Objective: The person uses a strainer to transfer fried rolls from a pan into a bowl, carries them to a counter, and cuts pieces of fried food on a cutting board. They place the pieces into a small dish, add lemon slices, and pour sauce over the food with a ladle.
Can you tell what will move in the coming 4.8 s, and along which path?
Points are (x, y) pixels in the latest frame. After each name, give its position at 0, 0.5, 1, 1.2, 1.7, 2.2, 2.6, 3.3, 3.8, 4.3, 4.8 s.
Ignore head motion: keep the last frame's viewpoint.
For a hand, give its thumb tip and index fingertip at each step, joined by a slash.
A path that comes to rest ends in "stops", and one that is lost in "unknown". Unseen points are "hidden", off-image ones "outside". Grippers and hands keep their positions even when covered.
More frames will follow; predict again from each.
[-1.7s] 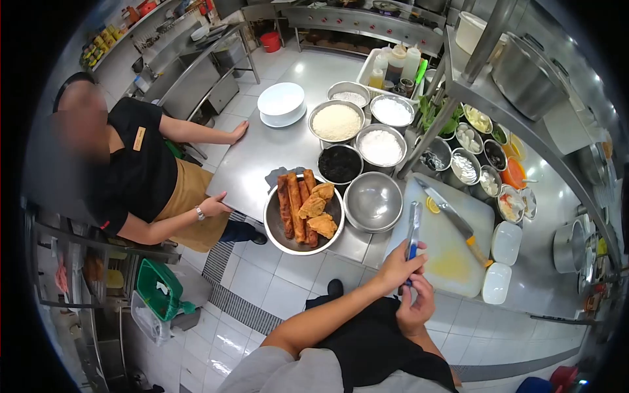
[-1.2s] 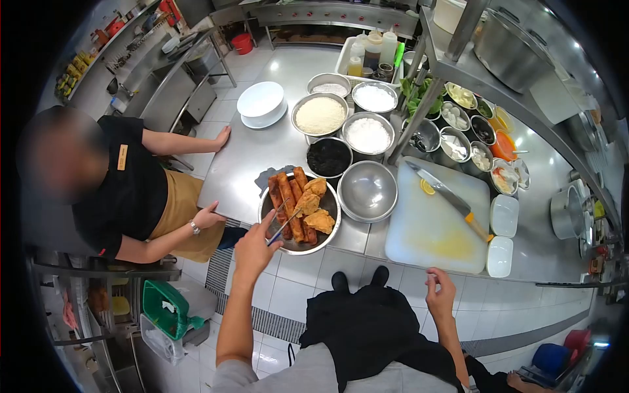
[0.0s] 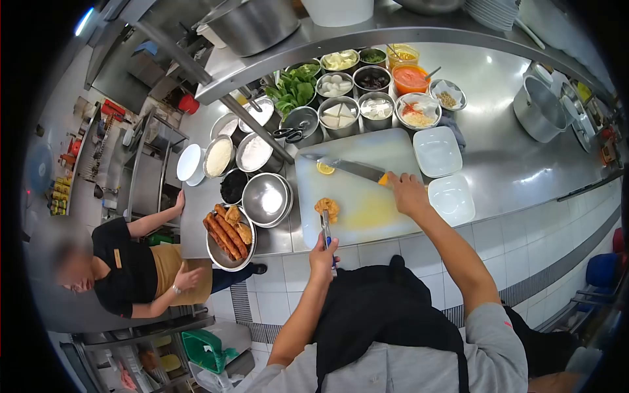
metal tongs with blue grips: (326, 231) (315, 233) (314, 224) stops
long knife with yellow handle: (362, 171) (368, 228) (366, 238) (363, 236) (359, 232) (364, 228) (359, 237) (341, 220) (350, 233) (361, 236) (349, 239)
left hand: (337, 237)/(323, 230) (326, 248)/(306, 230) (315, 240)/(308, 219) (313, 239)/(307, 218) (314, 240)/(309, 218) (314, 242)/(306, 219) (313, 246)/(306, 223) (310, 241)/(309, 221) stops
right hand: (401, 192)/(394, 172) (396, 261)/(400, 247) (393, 273)/(399, 257) (384, 267)/(390, 252) (375, 256)/(380, 243) (392, 264)/(396, 250) (383, 268)/(388, 254) (362, 249)/(367, 240) (372, 268)/(378, 254) (381, 270)/(387, 255) (377, 278)/(383, 260)

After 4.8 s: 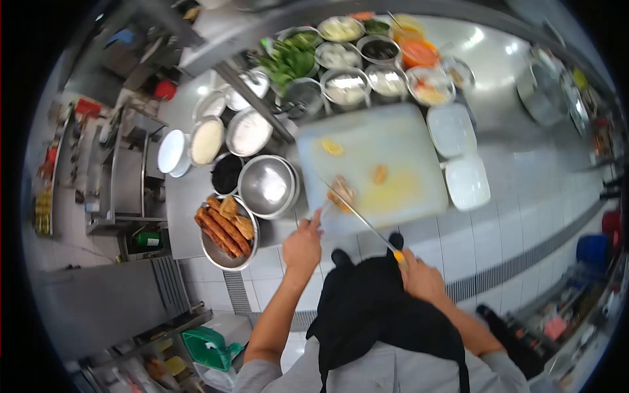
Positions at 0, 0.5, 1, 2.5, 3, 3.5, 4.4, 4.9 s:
metal tongs with blue grips: (321, 210) (333, 210) (326, 213) (324, 214) (324, 215) (318, 222) (333, 195) (329, 203)
long knife with yellow handle: (371, 227) (378, 224) (371, 211) (381, 245) (373, 238) (377, 210) (396, 191) (410, 162)
fried chicken piece: (340, 195) (285, 233) (315, 222) (352, 217) (349, 209) stops
left hand: (320, 231)/(318, 209) (316, 235)/(317, 211) (319, 237)/(314, 214) (319, 235)/(319, 213) (319, 236)/(320, 213) (323, 240)/(310, 217) (338, 215)/(323, 195) (315, 228)/(302, 213)
right hand: (401, 267)/(406, 247) (399, 259)/(404, 242) (401, 254)/(404, 240) (405, 279)/(411, 264) (392, 268)/(397, 254) (403, 254)/(407, 242) (425, 237)/(427, 225) (428, 212)/(437, 192)

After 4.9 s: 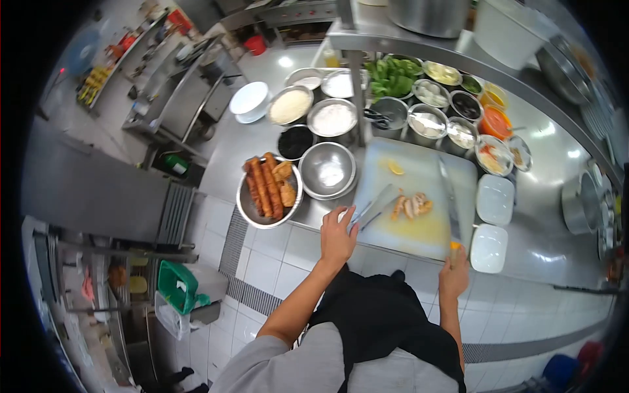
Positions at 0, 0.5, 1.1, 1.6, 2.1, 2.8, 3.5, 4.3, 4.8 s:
metal tongs with blue grips: (372, 209) (374, 209) (374, 209) (395, 193) (370, 199) (376, 195) (388, 121) (381, 117) (381, 117)
long knife with yellow handle: (452, 208) (448, 203) (414, 257) (434, 241) (429, 248) (428, 235) (443, 247) (424, 262) (417, 262)
fried chicken piece: (283, 170) (282, 171) (307, 171) (415, 217) (415, 217) (415, 217) (415, 217) (406, 228) (404, 226)
left hand: (353, 222)/(350, 204) (279, 176)/(271, 163) (312, 181)/(299, 169) (408, 223)/(403, 203) (368, 219)/(363, 201) (381, 212)/(371, 186) (384, 116)/(383, 113) (393, 224)/(396, 217) (393, 225)/(395, 217)
right hand: (448, 257)/(463, 243) (446, 251)/(460, 237) (429, 305)/(435, 290) (439, 293)/(445, 281) (435, 297)/(442, 285) (433, 281)/(440, 268) (440, 297)/(449, 286) (433, 312)/(443, 296) (426, 306)/(436, 291)

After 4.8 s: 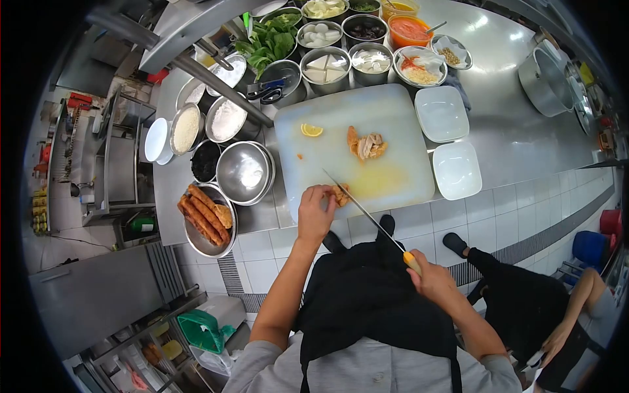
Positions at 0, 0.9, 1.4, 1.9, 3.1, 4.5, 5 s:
long knife with yellow handle: (376, 223) (363, 225) (364, 217) (357, 191) (371, 185) (371, 191) (363, 206)
fried chicken piece: (339, 195) (339, 194) (344, 190) (341, 194) (360, 154) stops
fried chicken piece: (223, 216) (223, 216) (223, 216) (223, 216) (223, 216) (317, 185) (320, 193)
left hand: (332, 195)/(329, 187) (327, 206)/(326, 196) (336, 200)/(336, 194) (334, 200)/(333, 197) (192, 236)/(185, 229) (315, 194)/(318, 184) (314, 209)/(309, 204)
right hand: (406, 266)/(411, 246) (393, 263)/(398, 243) (397, 261)/(402, 240) (390, 231)/(391, 214) (399, 226)/(402, 211) (398, 237)/(403, 222) (399, 252)/(403, 232)

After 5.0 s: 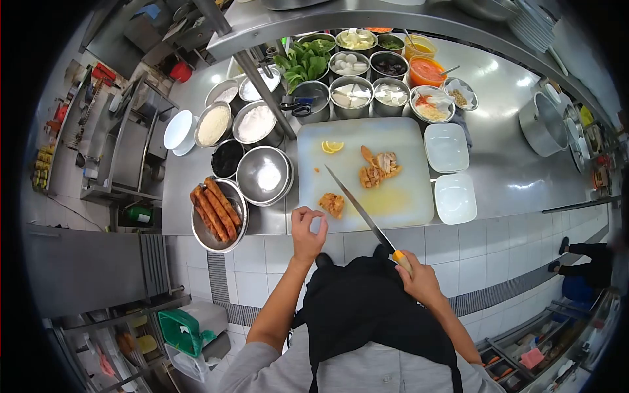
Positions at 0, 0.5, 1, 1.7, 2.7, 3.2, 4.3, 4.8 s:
long knife with yellow handle: (370, 221) (368, 232) (346, 212) (352, 229) (324, 204) (342, 215) (429, 200) (422, 175)
left hand: (325, 219)/(321, 213) (326, 208)/(326, 202) (320, 209)/(320, 205) (322, 214)/(325, 204) (314, 212)/(317, 204) (307, 227)/(296, 209) (393, 168)/(396, 153) (395, 167)/(396, 156)
right hand: (398, 266)/(403, 249) (402, 273)/(407, 255) (376, 247)/(378, 234) (380, 276)/(387, 259) (344, 243)/(352, 231) (370, 267)/(378, 250) (430, 243)/(440, 232) (426, 223)/(437, 208)

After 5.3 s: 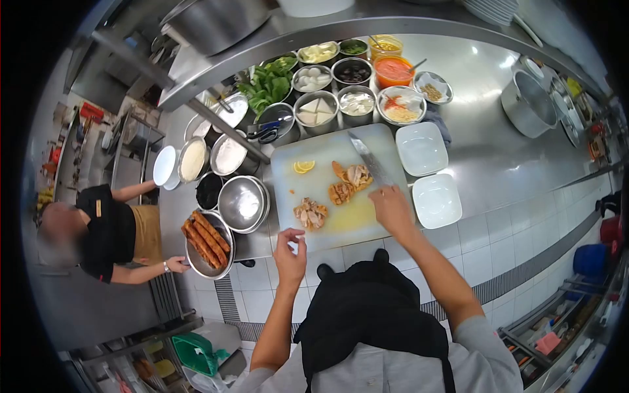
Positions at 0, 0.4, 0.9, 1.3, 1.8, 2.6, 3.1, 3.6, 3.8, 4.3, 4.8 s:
long knife with yellow handle: (374, 167) (384, 187) stops
small slice of fried chicken: (339, 170) (339, 170) (339, 170) (336, 166) (350, 169) (370, 176) (410, 153) (423, 83) (343, 140) (191, 190) (174, 209)
small round white dish: hidden hidden hidden hidden hidden outside outside (399, 105) (333, 136) (185, 192) (171, 209)
left hand: (302, 236)/(296, 231) (288, 272)/(280, 265) (279, 270)/(272, 263) (277, 270)/(270, 262) (225, 187)/(214, 176) outside outside (387, 144)/(391, 136) (336, 177)/(338, 168) (193, 211)/(190, 205) (177, 217)/(175, 215)
right hand: (379, 198)/(375, 192) (347, 194)/(347, 192) (333, 189)/(337, 185) (332, 163)/(344, 162) (344, 171)/(351, 168) (370, 184)/(375, 175) (417, 154)/(419, 147) (438, 97)/(439, 81) (352, 135)/(351, 123) (226, 166)/(234, 168) (296, 209)/(301, 207)

